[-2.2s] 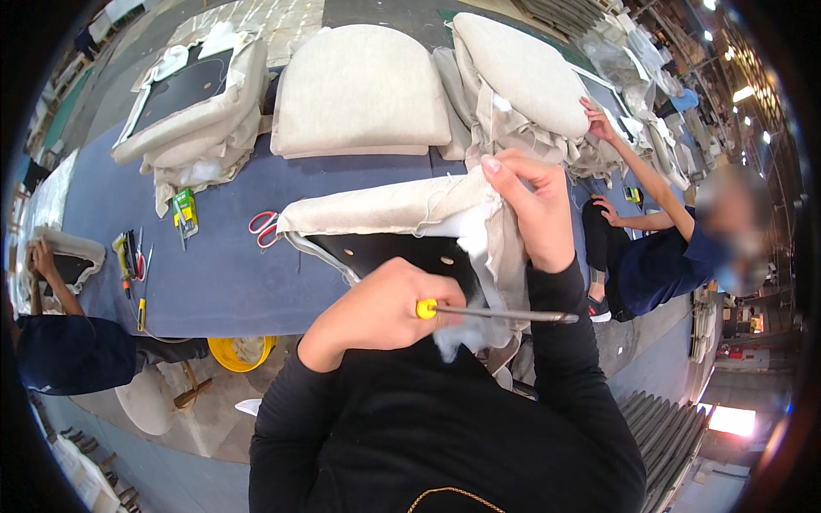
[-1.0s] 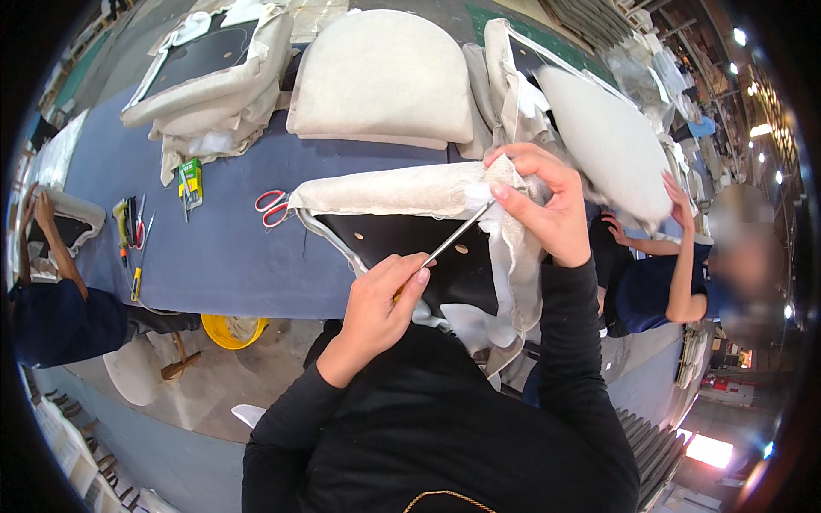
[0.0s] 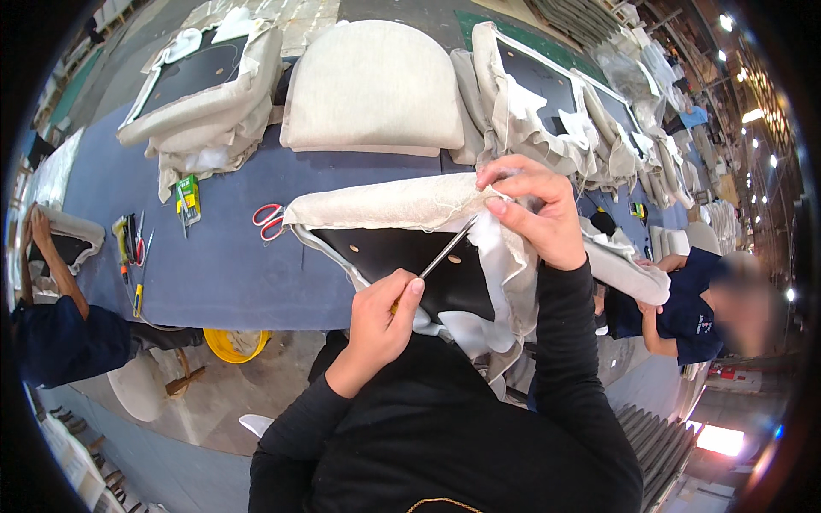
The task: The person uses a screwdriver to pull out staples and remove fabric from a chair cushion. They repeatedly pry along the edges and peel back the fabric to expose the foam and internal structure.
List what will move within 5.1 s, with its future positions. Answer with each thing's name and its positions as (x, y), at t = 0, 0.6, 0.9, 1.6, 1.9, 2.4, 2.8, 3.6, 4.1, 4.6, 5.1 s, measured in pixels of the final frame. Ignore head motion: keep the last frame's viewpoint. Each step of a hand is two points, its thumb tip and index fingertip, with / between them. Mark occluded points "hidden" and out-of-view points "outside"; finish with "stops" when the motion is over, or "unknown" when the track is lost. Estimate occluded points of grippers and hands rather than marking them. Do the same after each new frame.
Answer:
yellow-handled screwdriver: (425, 273) (421, 279) (419, 287) (432, 284) (411, 317) (380, 383) (364, 406) (355, 416) (366, 416) (276, 274) (423, 142)
beige chair cushion with loose fabric: (413, 251) (413, 261) (416, 265) (420, 262) (428, 271) (408, 312) (394, 325) (388, 331) (389, 329) (405, 311) (424, 302)
tuft of white stuffing: hidden hidden hidden hidden (539, 245) (518, 306) (509, 336) (510, 354) (513, 358) (519, 344) (513, 327)
left hand: (418, 279)/(411, 294) (424, 279)/(414, 296) (411, 293)/(398, 312) (426, 292)/(418, 308) (405, 323)/(394, 333) (376, 387)/(363, 392) (366, 409)/(355, 410) (362, 421)/(344, 416) (376, 423)/(358, 415) (285, 303)/(277, 304) (429, 174)/(410, 183)
right hand: (488, 208)/(484, 195) (496, 250)/(490, 238) (495, 227)/(488, 216) (502, 241)/(493, 230) (520, 312)/(478, 228) (489, 380)/(461, 309) (483, 393)/(458, 329) (481, 408)/(454, 348) (479, 408)/(452, 356) (475, 371)/(511, 297) (476, 356)/(524, 303)

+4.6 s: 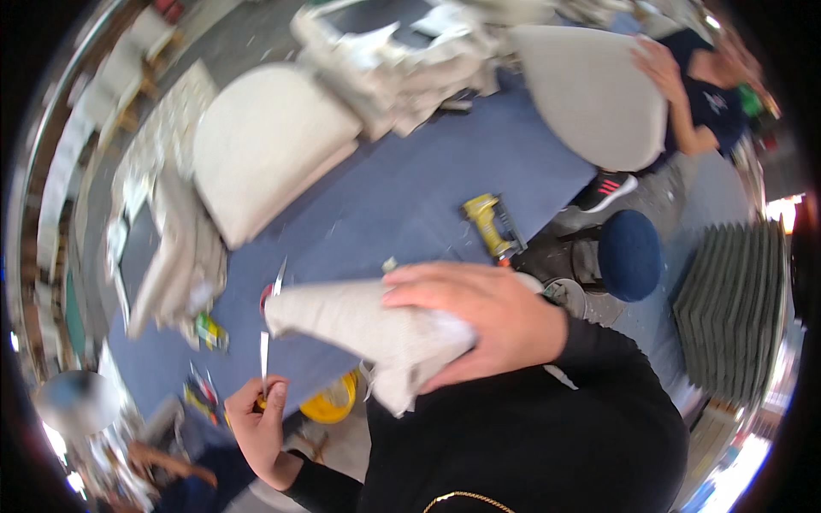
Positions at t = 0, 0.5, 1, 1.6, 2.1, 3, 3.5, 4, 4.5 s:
yellow-handled screwdriver: (264, 372) (243, 225) (279, 192) (276, 198) (279, 147) (352, 219) (381, 259) (381, 249) (385, 263)
beige chair cushion with loose fabric: (378, 327) (390, 307) (390, 325) (390, 325) (390, 325) (359, 253) (371, 238) stops
tuft of white stuffing: (449, 327) (433, 312) (341, 212) (343, 206) (399, 168) (381, 163) (405, 137) (417, 161) (410, 142)
left hand: (283, 387)/(281, 389) (269, 241)/(270, 255) (313, 202)/(310, 221) (307, 205)/(299, 233) (295, 154)/(288, 148) (366, 238)/(349, 228) (378, 270)/(382, 260) (381, 260)/(384, 252) (385, 275)/(390, 276)
right hand: (424, 373)/(391, 298) (420, 357)/(412, 293) (333, 189)/(321, 176) (343, 180)/(338, 189) (394, 189)/(386, 176) (349, 197)/(356, 183) (372, 168)/(376, 153) (387, 196)/(385, 172) (378, 170)/(377, 153)

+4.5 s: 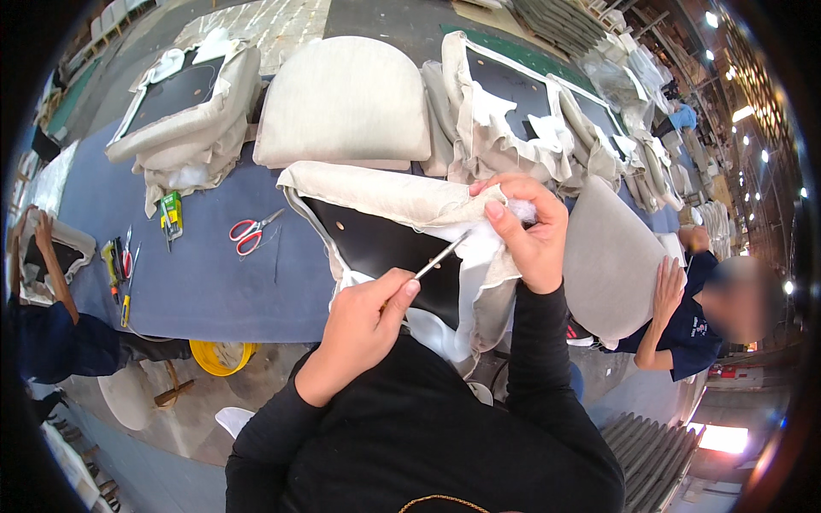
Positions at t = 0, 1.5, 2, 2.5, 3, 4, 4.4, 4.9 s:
yellow-handled screwdriver: (418, 276) (374, 342) (377, 345) (351, 353) (343, 371) (344, 390) (315, 404) (261, 260)
beige chair cushion with loose fabric: (400, 246) (391, 292) (386, 291) (380, 292) (372, 302) (366, 310) (365, 308) (378, 295)
tuft of white stuffing: (521, 210) hidden hidden (500, 310) (479, 308) (464, 317) (459, 322) (480, 289)
left hand: (414, 285)/(411, 289) (367, 344)/(368, 334) (373, 347)/(370, 341) (348, 354)/(343, 354) (341, 378)/(341, 362) (340, 395)/(339, 382) (299, 410)/(302, 403) (278, 280)/(268, 261)
right hand: (484, 210)/(492, 198) (456, 356)/(457, 293) (453, 360)/(448, 296) (454, 361)/(446, 288) (432, 373)/(437, 276) (405, 368)/(441, 277) (435, 381)/(451, 326) (442, 354)/(455, 290)

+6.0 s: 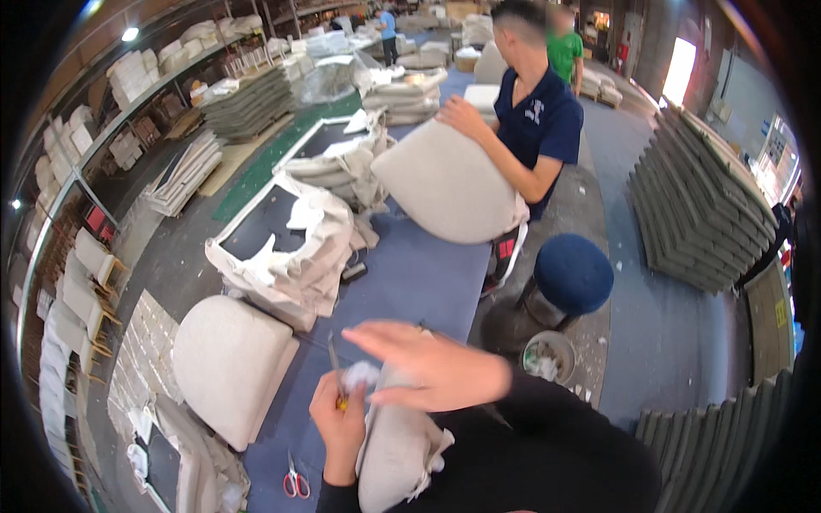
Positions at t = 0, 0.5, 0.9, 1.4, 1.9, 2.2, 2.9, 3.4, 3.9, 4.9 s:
yellow-handled screwdriver: (337, 378) (318, 386) (294, 395) (289, 399) (277, 399) (281, 398) (309, 365) (318, 336) (368, 342) (376, 431)
beige chair cushion with loose fabric: (400, 442) (400, 442) (400, 442) (400, 442) (400, 442) (400, 442) (400, 442) (378, 445) (321, 416) (319, 426)
tuft of white stuffing: (359, 377) (340, 384) (315, 388) (304, 399) (298, 397) (296, 394) (290, 385) (283, 353) (341, 347) (381, 443)
left hand: (356, 389)/(349, 386) (340, 391)/(338, 403) (314, 397)/(316, 414) (308, 398)/(315, 413) (299, 400)/(304, 397) (308, 397)/(302, 393) (296, 389)/(278, 376) (412, 492)/(347, 449) (274, 393)/(254, 383) (261, 408)/(251, 402)
right hand: (383, 378)/(356, 317) (353, 396)/(324, 359) (316, 399)/(308, 385) (294, 391)/(296, 390) (308, 365)/(299, 362) (297, 408)/(293, 399) (302, 391)/(298, 375) (292, 351)/(286, 344) (340, 350)/(334, 338) (383, 441)/(366, 440)

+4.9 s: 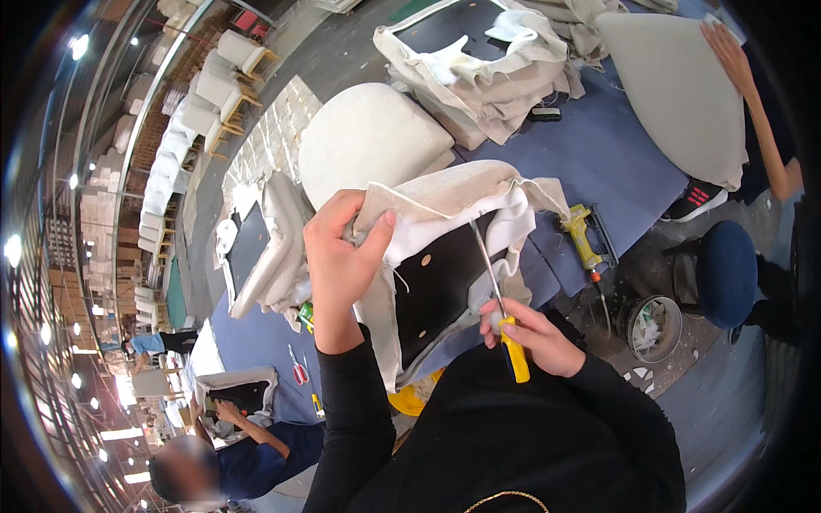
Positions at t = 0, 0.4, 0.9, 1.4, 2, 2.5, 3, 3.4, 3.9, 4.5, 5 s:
yellow-handled screwdriver: (500, 305) (470, 269) (470, 264) (464, 279) (467, 268) (475, 264) (475, 269) (548, 323) (569, 329) (564, 333) (568, 336)
beige chair cushion with loose fabric: (443, 263) (441, 261) (442, 267) (437, 271) (440, 273) (440, 269) (439, 272) (481, 307) (486, 318) (484, 318) (491, 329)
tuft of white stuffing: (496, 321) hidden hidden hidden hidden hidden hidden (567, 306) (588, 306) stops
left hand: (386, 218)/(376, 206) (387, 217)/(372, 212) (385, 225)/(381, 218) (368, 218)/(372, 213) (378, 229)/(381, 220) (376, 224)/(378, 212) (391, 267)/(385, 234) (442, 390)/(433, 269) (459, 397)/(456, 284) (448, 396)/(450, 283) (443, 401)/(450, 291)
right hand: (500, 322)/(483, 308) (496, 297)/(483, 268) (487, 287)/(476, 257) (493, 300)/(480, 273) (486, 292)/(474, 262) (497, 287)/(484, 261) (497, 289)/(482, 260) (554, 332)/(538, 312) (574, 342)/(556, 317) (571, 350)/(548, 319) (571, 351)/(555, 322)

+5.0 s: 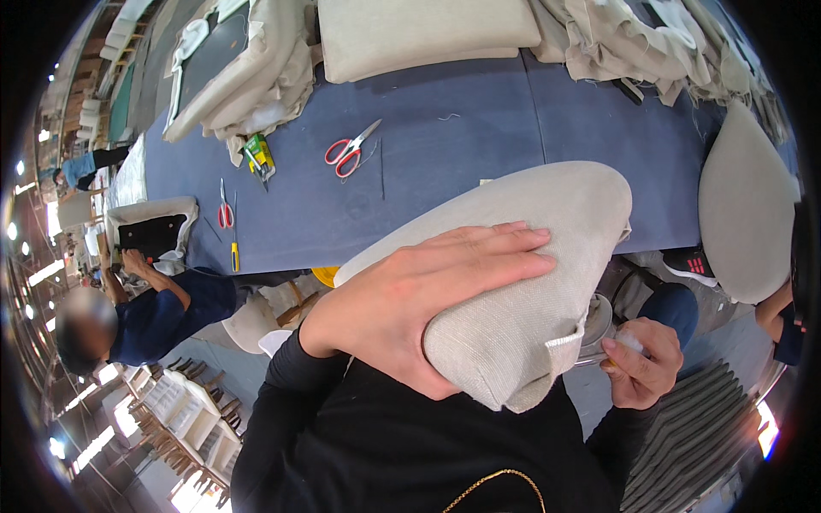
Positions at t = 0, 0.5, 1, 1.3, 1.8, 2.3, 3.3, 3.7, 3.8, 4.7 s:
yellow-handled screwdriver: (600, 358) (596, 360) (634, 305) (662, 265) (456, 97) (380, 86) (460, 44) (481, 36) (483, 35) (492, 51)
beige chair cushion with loose fabric: (498, 276) (494, 272) (486, 269) (487, 287) (458, 282) (458, 282) (489, 200) (493, 227) (494, 225) (429, 198)
tuft of white stuffing: (627, 342) (627, 348) (638, 285) (641, 225) (372, 164) (391, 157) (466, 92) (480, 94) (483, 93) (443, 107)
left hand: (462, 389)/(544, 263) (454, 388)/(538, 257) (422, 376)/(489, 265) (414, 375)/(466, 280) (368, 181)/(373, 165) (352, 122)/(375, 149) (491, 322)/(469, 182) (483, 345)/(496, 268) (481, 345)/(494, 276) (370, 224)/(317, 175)
right hand: (589, 368)/(601, 342) (592, 362)/(599, 344) (624, 313)/(638, 297) (666, 286)/(624, 161) (417, 163)/(420, 145) (391, 169)/(399, 129) (485, 72)/(499, 66) (491, 85)/(503, 78) (491, 86)/(503, 79) (453, 109)/(475, 103)

